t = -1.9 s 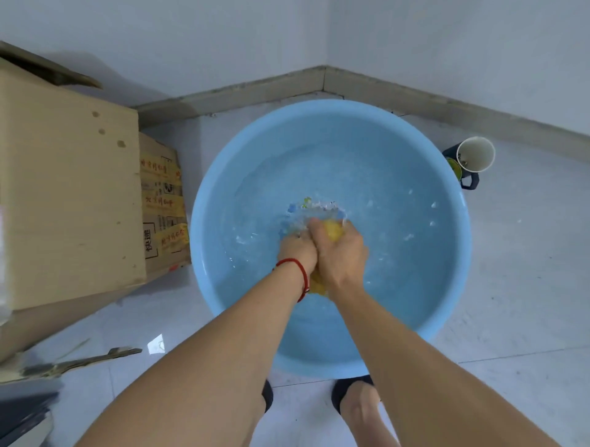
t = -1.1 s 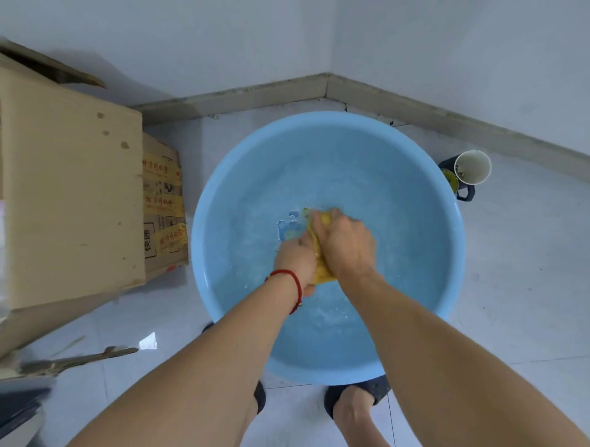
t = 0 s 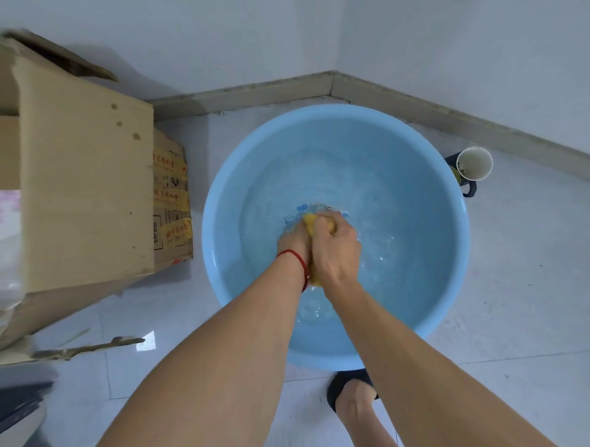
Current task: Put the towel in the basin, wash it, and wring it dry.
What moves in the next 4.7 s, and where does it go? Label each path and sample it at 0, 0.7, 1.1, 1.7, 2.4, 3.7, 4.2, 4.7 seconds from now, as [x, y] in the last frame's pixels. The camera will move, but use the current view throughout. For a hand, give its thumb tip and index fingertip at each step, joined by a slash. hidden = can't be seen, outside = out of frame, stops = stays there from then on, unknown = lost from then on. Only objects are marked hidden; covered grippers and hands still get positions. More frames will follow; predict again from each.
yellow towel: [315, 241] [325, 230] [321, 245] [326, 252] [318, 231] [320, 289] [396, 301] [359, 260]
left hand: [306, 217]/[310, 230] [321, 224]/[326, 237] [303, 230]/[305, 239] [324, 208]/[325, 232] [277, 268]/[317, 227] [354, 328]/[342, 312] [358, 241]/[383, 245] [358, 309]/[352, 301]
right hand: [319, 219]/[312, 218] [318, 212]/[318, 224] [337, 232]/[344, 223] [338, 205]/[343, 222] [364, 252]/[370, 220] [383, 283]/[370, 260] [403, 276]/[315, 290] [377, 265]/[370, 247]

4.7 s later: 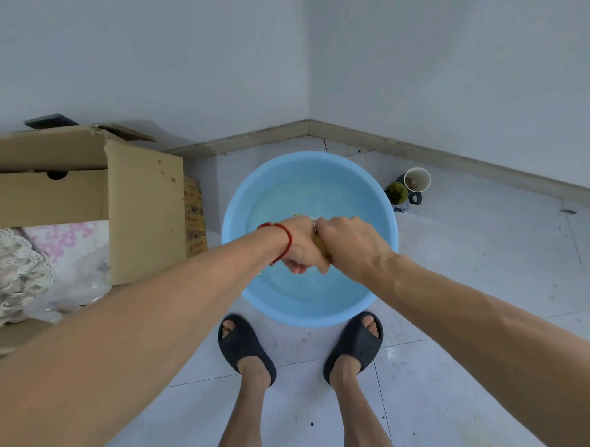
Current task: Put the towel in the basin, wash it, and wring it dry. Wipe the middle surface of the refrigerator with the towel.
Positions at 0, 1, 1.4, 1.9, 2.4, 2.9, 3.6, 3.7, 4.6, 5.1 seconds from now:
yellow towel: [319, 242] [312, 257] [315, 266] [335, 247] hidden hidden hidden hidden hidden hidden
left hand: [320, 269]/[315, 263] [292, 243]/[299, 242] [317, 283]/[311, 279] [346, 293]/[345, 275] unknown
right hand: [330, 244]/[325, 235] [312, 271]/[324, 271] [320, 256]/[310, 240] [359, 246]/[341, 216] unknown

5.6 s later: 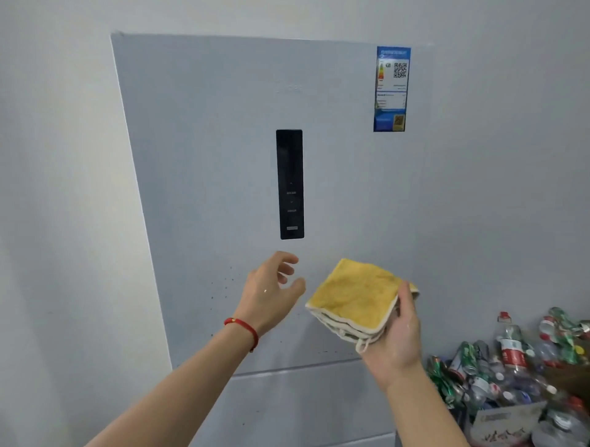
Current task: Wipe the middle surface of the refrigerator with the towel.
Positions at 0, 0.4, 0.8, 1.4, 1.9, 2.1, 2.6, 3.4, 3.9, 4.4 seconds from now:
yellow towel: [358, 299] [276, 246] [181, 270] [211, 275] [365, 272] [338, 266] [362, 292] [190, 303] [250, 288] [330, 314]
left hand: [301, 279]/[298, 263] [178, 265]/[185, 260] [124, 259]/[123, 246] [149, 273]/[144, 249] [209, 286]/[211, 262] [238, 286]/[235, 256] [228, 294]/[219, 263] [151, 323]/[142, 289] [148, 326]/[145, 292] [146, 354]/[149, 318]
right hand: [404, 279]/[366, 270] [238, 268]/[269, 229] [162, 288]/[151, 258] [186, 287]/[201, 254] [344, 271]/[378, 259] [312, 273]/[338, 248] [338, 291]/[367, 276] [196, 318]/[166, 301] [221, 301]/[243, 270] [305, 325]/[335, 303]

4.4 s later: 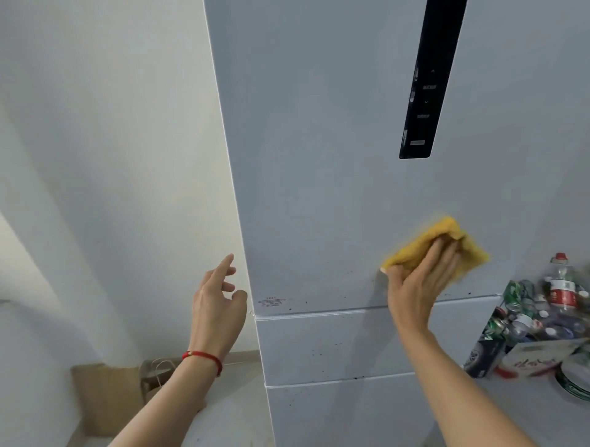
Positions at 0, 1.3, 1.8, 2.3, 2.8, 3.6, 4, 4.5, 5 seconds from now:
yellow towel: [436, 253] [383, 284] [318, 286] [424, 288] [502, 276] [435, 220] [537, 192] [274, 236] [446, 277]
left hand: [234, 291]/[230, 253] [237, 305]/[232, 273] [268, 285]/[278, 266] [352, 294]/[375, 269] [350, 293]/[375, 275] [329, 277]/[356, 267] [326, 257]/[349, 246] [220, 279]/[219, 266] [214, 303]/[215, 288]
right hand: [402, 264]/[443, 242] [359, 307]/[376, 276] [308, 306]/[312, 271] [381, 283]/[429, 272] [494, 253]/[525, 254] [392, 225]/[420, 194] [501, 190]/[549, 165] [261, 259]/[249, 232] [435, 264]/[464, 271]

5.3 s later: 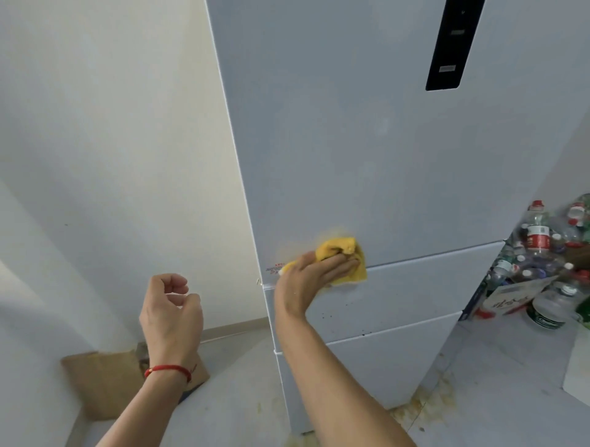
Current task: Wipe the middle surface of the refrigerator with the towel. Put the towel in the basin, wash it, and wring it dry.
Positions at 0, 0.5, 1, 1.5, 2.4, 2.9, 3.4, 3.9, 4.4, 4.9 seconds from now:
yellow towel: [332, 262] [222, 335] outside hidden outside outside outside outside outside outside
left hand: [187, 298]/[185, 282] [156, 365]/[162, 359] outside unknown
right hand: [313, 256]/[347, 259] [233, 336]/[225, 305] outside unknown

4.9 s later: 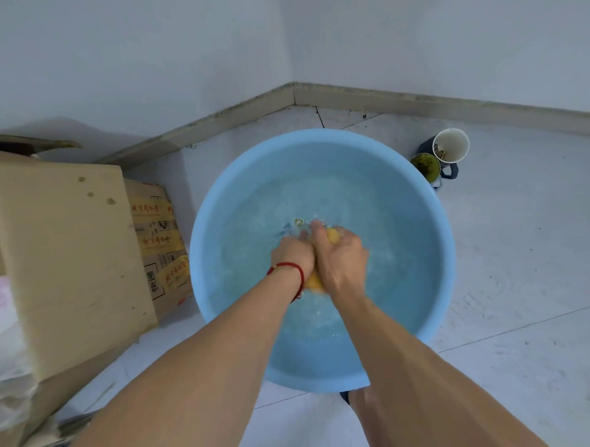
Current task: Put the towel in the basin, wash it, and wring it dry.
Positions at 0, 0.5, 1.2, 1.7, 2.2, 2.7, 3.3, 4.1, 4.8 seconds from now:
yellow towel: [321, 263] [309, 252] [353, 290] [332, 331] [421, 402] [348, 307] [387, 373] [397, 335] [335, 303]
left hand: [301, 228]/[307, 247] [298, 226]/[315, 249] [365, 322]/[377, 307] [310, 385]/[328, 322] [365, 346]/[411, 344] [322, 312]/[325, 290] [334, 310]/[368, 313] [334, 275]/[344, 278] [307, 296]/[309, 303]
right hand: [317, 220]/[318, 242] [320, 233]/[312, 233] [384, 322]/[390, 235] [380, 344]/[351, 277] [514, 276]/[395, 323] [337, 328]/[342, 302] [402, 305]/[287, 336] [407, 264]/[374, 313] [336, 312]/[338, 284]

